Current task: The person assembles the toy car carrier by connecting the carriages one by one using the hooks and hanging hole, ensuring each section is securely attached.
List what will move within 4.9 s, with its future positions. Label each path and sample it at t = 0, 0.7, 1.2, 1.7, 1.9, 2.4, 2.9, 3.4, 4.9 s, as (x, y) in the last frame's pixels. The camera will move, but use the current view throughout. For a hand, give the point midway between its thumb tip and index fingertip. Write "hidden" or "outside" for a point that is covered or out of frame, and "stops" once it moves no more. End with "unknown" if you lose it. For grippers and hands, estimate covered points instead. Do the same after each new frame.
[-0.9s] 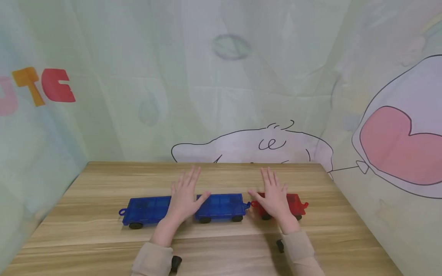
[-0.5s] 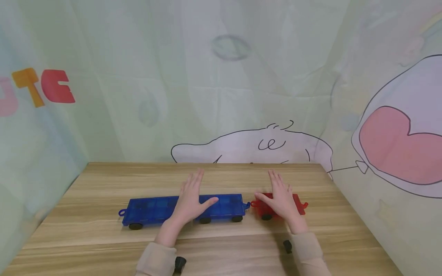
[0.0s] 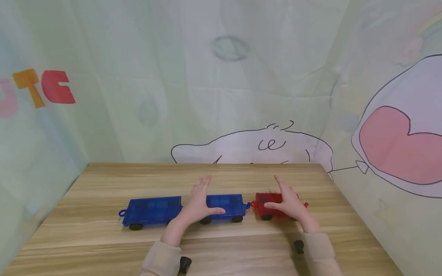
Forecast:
left hand: (210, 191) (218, 200) (217, 202) unknown
right hand: (261, 188) (265, 202) stops

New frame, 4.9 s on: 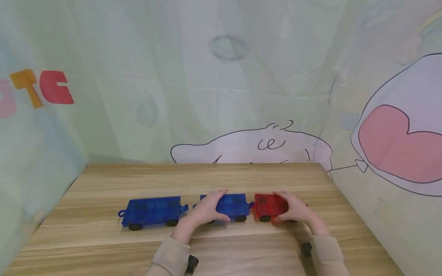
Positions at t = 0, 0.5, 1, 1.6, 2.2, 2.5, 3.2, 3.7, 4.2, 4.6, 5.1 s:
blue toy carriage: (153, 211) (153, 211) (153, 211) (153, 211) (153, 212) (153, 211) (157, 211) hidden hidden hidden (163, 210)
left hand: (222, 202) (215, 199) (196, 191) (171, 198) (167, 203) (168, 203) (171, 203) unknown
right hand: (264, 204) (263, 203) (241, 194) (212, 201) (209, 205) stops

